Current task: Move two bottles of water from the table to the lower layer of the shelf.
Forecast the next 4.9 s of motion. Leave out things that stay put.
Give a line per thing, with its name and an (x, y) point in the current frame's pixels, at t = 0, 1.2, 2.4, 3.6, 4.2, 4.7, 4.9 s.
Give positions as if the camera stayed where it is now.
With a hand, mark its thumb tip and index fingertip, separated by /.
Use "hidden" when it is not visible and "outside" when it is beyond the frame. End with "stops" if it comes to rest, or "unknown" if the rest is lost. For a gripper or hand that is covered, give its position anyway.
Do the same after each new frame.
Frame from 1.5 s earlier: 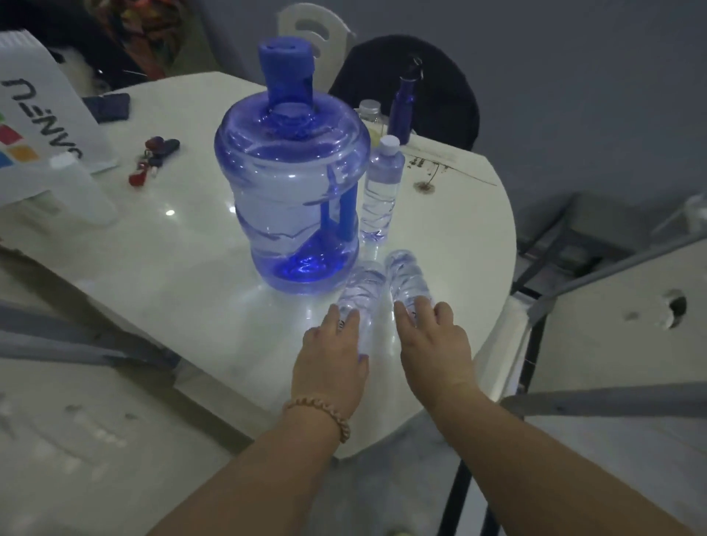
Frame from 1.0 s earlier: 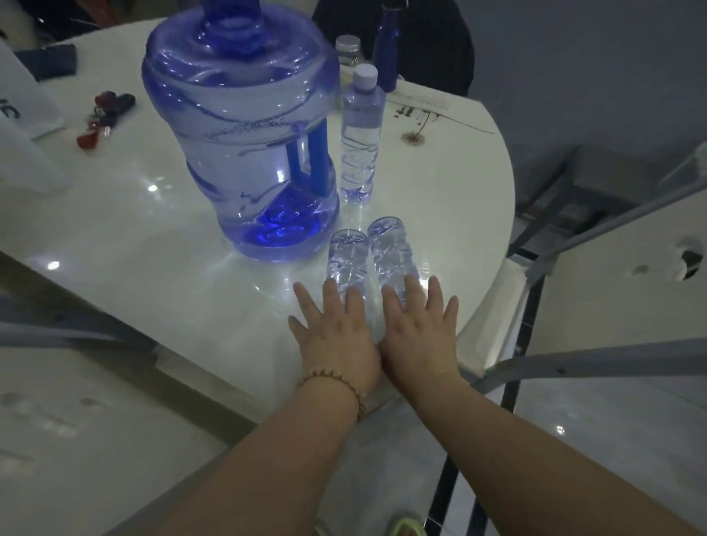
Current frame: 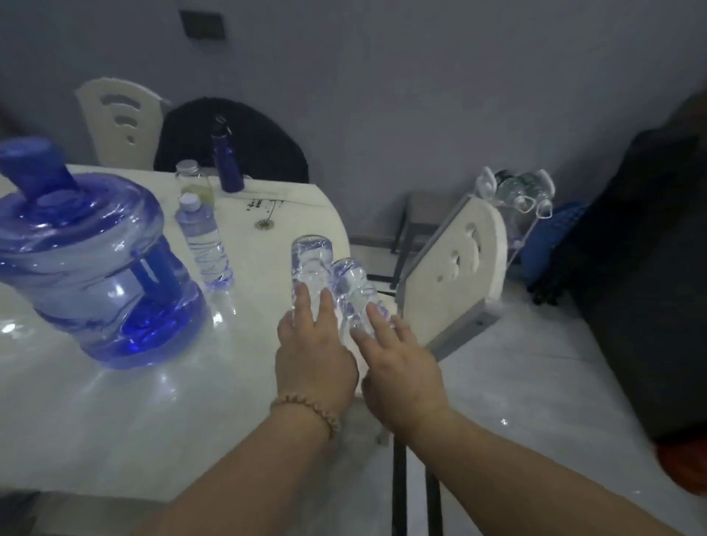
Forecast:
small clear water bottle: (313, 279) (648, 207) (499, 223) (497, 226) (491, 222) stops
small clear water bottle: (360, 301) outside (517, 216) stops
left hand: (343, 341)/(322, 284) (632, 264)/(621, 226) (498, 250)/(496, 233) (494, 240)/(496, 229) (488, 241)/(489, 229) stops
right hand: (364, 369)/(353, 321) (639, 265)/(633, 238) (511, 256)/(504, 248) (496, 248)/(496, 230) (497, 243)/(496, 232) (482, 246)/(494, 230) (482, 247)/(493, 231)

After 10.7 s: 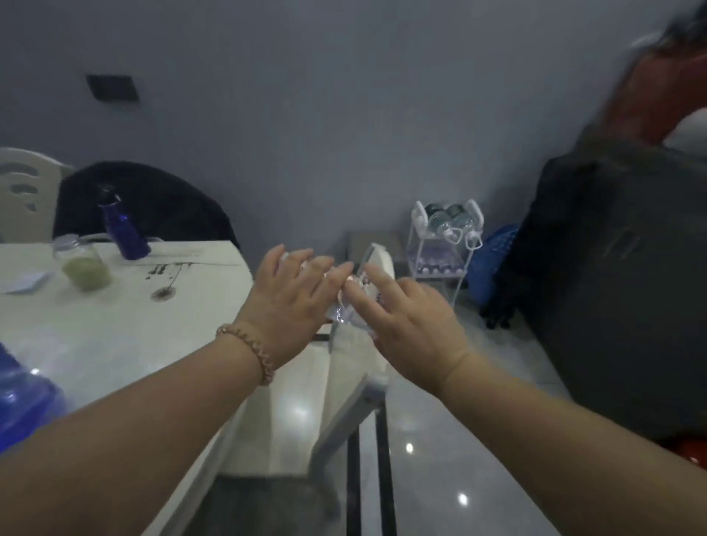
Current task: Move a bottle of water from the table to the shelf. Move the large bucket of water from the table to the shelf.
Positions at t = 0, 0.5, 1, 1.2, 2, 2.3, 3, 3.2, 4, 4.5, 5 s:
small clear water bottle: (342, 301) (530, 266) (508, 220) (507, 202) (455, 192) (453, 200) (453, 204) (451, 202) (456, 208) stops
left hand: (318, 304)/(336, 262) (517, 274)/(546, 233) (499, 218)/(516, 197) (498, 191)/(509, 181) (460, 205)/(454, 191) (460, 214)/(448, 203) (458, 221)/(445, 203) (457, 219)/(444, 204) (463, 193)/(456, 174) (483, 165)/(482, 133) (456, 173)/(459, 128)
right hand: (381, 326)/(355, 277) (559, 296)/(546, 245) (526, 231)/(517, 203) (522, 215)/(513, 190) (462, 202)/(463, 185) (453, 206)/(456, 194) (455, 218)/(452, 201) (448, 211)/(449, 201) (461, 189)/(463, 171) (489, 168)/(491, 141) (459, 181)/(458, 143)

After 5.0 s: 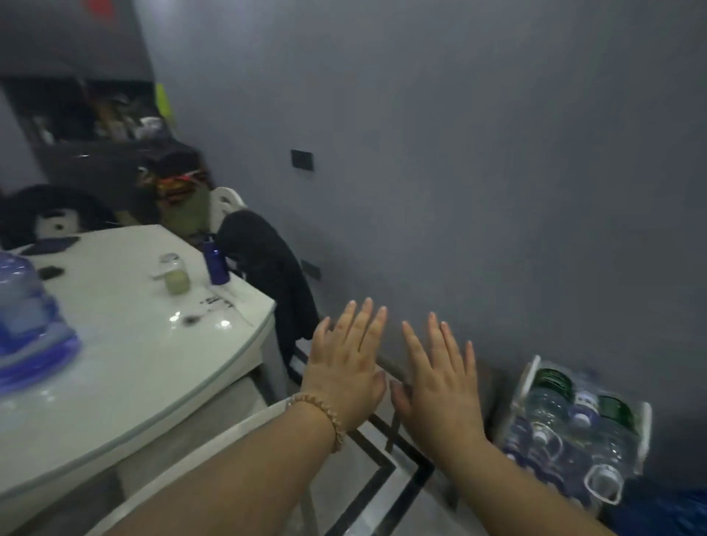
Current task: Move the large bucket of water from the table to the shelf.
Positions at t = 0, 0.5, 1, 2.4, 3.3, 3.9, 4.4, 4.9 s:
large blue water jug: (24, 326) (24, 326) (24, 326) (12, 345) outside outside outside outside
left hand: (385, 364)/(377, 303) outside outside outside outside outside outside outside
right hand: (388, 378)/(407, 321) outside outside outside outside outside outside outside

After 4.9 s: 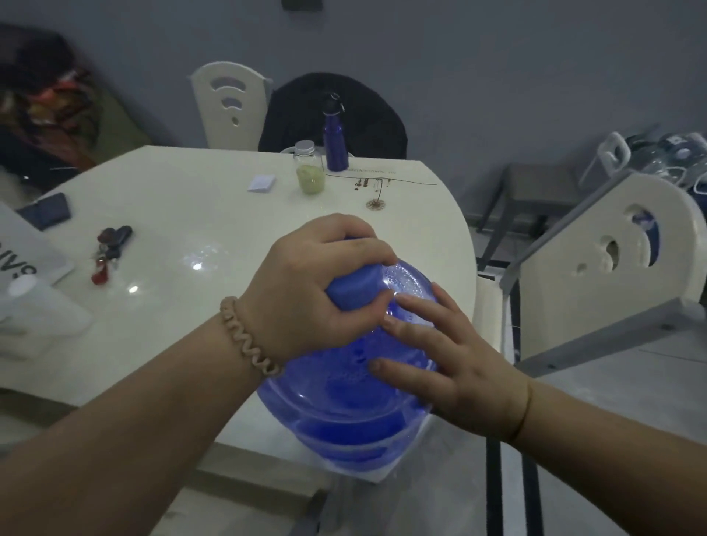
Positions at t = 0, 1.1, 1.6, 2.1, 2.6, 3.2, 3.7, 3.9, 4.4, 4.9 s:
large blue water jug: (353, 365) hidden outside outside outside (696, 51) (627, 55) (619, 59) (605, 75) (596, 87)
left hand: (389, 289)/(389, 255) outside outside outside outside (685, 52)/(684, 44) (622, 62)/(620, 56) (613, 65)/(610, 60) (599, 82)/(596, 77) (592, 93)/(589, 90)
right hand: (382, 375)/(371, 337) outside outside outside outside (682, 85)/(679, 77) (620, 86)/(618, 80) (612, 89)/(611, 82) (601, 102)/(596, 97) (594, 114)/(589, 109)

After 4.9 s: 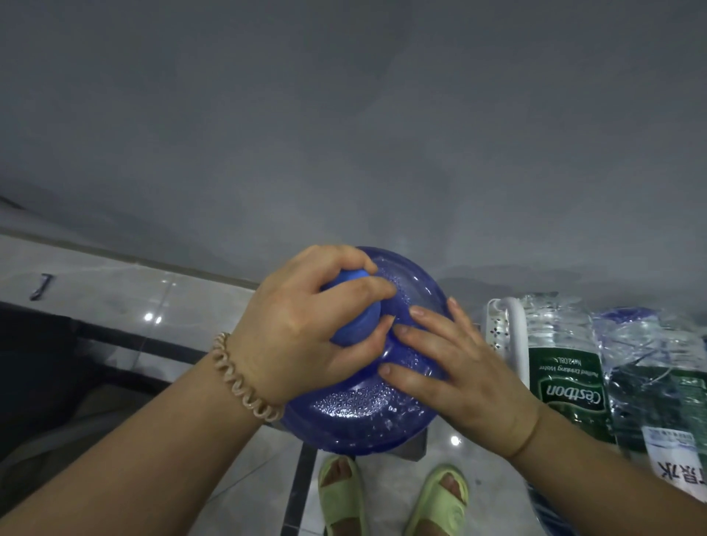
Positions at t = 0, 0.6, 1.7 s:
large blue water jug: (362, 351) (378, 361) (393, 390)
left hand: (386, 309)/(381, 283) (409, 331)/(405, 305) (423, 402)/(426, 314)
right hand: (404, 363)/(384, 351) (417, 374)/(401, 364) (461, 454)/(427, 383)

